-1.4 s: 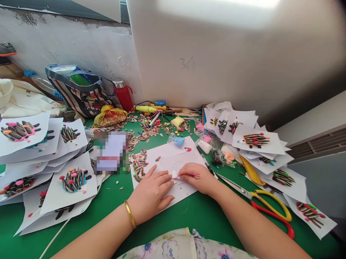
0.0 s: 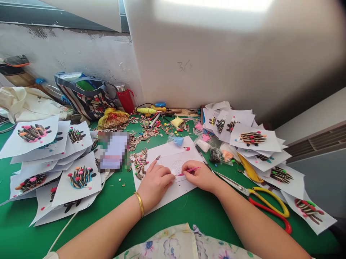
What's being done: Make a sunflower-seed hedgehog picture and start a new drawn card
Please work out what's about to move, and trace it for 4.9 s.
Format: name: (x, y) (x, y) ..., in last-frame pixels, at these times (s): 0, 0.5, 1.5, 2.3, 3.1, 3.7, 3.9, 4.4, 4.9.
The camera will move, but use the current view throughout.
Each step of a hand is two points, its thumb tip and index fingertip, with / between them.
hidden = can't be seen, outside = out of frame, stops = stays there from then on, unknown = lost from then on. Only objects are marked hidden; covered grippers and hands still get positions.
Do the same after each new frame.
left hand: (171, 179)/(175, 180) (172, 180)/(171, 182) (158, 152)/(157, 154) (164, 168)/(166, 168) (165, 183)/(172, 175) (164, 185)/(173, 176) (165, 186)/(174, 177) stops
right hand: (186, 173)/(183, 176) (187, 173)/(184, 174) (185, 172)/(183, 174) (180, 178)/(176, 180) (178, 176)/(175, 178) (182, 176)/(179, 179) (183, 177)/(180, 180) (183, 174)/(180, 176) (181, 175)/(177, 176)

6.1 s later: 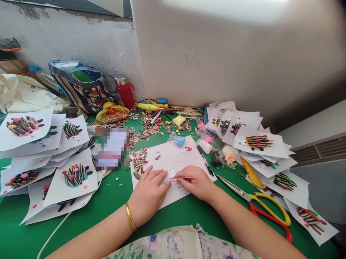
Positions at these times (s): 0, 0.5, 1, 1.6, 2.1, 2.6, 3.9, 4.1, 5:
thin pink sculpting tool: (183, 178) (187, 174) (187, 173) (187, 171) (186, 170) (185, 168) (187, 167) (187, 167) (188, 171)
left hand: (166, 187)/(172, 183) (168, 187)/(172, 178) (170, 189)/(173, 175) (172, 188)/(174, 173) (172, 188)/(176, 175) (172, 189)/(176, 175) (175, 190)/(176, 174) (175, 191)/(177, 175) (172, 189)/(175, 177)
right hand: (180, 178)/(174, 179) (183, 175)/(179, 176) (183, 174)/(179, 176) (183, 171)/(179, 171) (181, 170)/(177, 172) (180, 169)/(176, 170) (183, 167)/(180, 168) (184, 168)/(181, 169) (183, 173)/(181, 175)

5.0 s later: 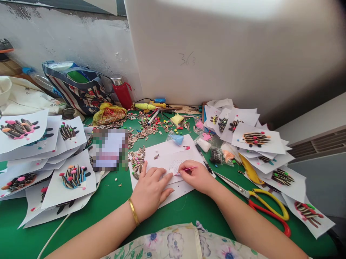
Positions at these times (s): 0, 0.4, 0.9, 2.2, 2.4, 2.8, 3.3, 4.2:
thin pink sculpting tool: (186, 170) (188, 173) (187, 189) (187, 178) (186, 177) (184, 178) (184, 179) (188, 177)
right hand: (182, 172)/(179, 174) (183, 172)/(179, 174) (181, 183)/(181, 186) (181, 180)/(176, 181) (181, 176)/(177, 179) (179, 178)/(176, 181) (179, 179)/(176, 182) (181, 176)/(178, 179)

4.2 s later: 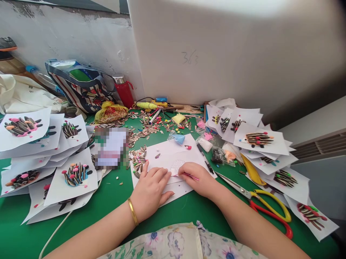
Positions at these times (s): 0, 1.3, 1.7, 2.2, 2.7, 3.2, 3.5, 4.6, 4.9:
left hand: (172, 191)/(173, 175) (173, 189)/(174, 171) (173, 188)/(174, 172) (171, 187)/(175, 171) (171, 186)/(175, 174) (172, 187)/(173, 172) (172, 187)/(173, 172) (172, 185)/(175, 173) (172, 187)/(179, 178)
right hand: (182, 175)/(179, 178) (192, 164)/(184, 162) (193, 163)/(185, 161) (191, 163)/(187, 161) (183, 172)/(175, 169) (181, 173)/(173, 172) (181, 174)/(172, 172) (180, 170)/(174, 166) (181, 170)/(174, 166)

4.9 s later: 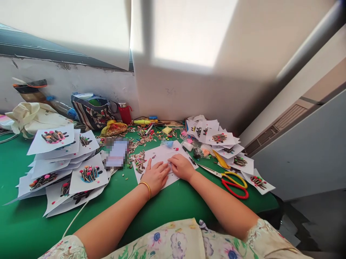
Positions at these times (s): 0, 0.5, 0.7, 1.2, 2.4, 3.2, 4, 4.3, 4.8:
left hand: (167, 176)/(172, 169) (167, 176)/(172, 170) (167, 176)/(171, 169) (167, 177)/(171, 169) (171, 186)/(175, 183) (176, 188)/(176, 177) stops
right hand: (172, 164)/(168, 162) (172, 165)/(168, 162) (172, 164)/(168, 162) (172, 165)/(167, 162) (172, 164)/(167, 162) (170, 161)/(167, 162) (176, 166)/(166, 166) (177, 169)/(166, 168) (176, 169)/(166, 169)

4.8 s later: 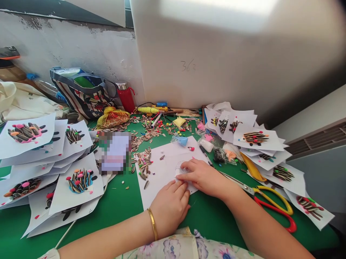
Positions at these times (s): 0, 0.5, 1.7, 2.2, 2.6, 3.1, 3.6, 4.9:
left hand: (190, 205)/(191, 192) (189, 202)/(189, 190) (187, 197)/(190, 189) (184, 192)/(185, 190) (186, 194)/(185, 196) (186, 193)/(185, 196) (178, 178)/(180, 172) (168, 164)/(168, 162)
right hand: (191, 179)/(177, 178) (189, 177)/(177, 175) (195, 171)/(178, 162) (196, 169)/(181, 159) (198, 155)/(191, 149) (194, 148)/(193, 148) (186, 156)/(182, 155) (191, 157)/(189, 156)

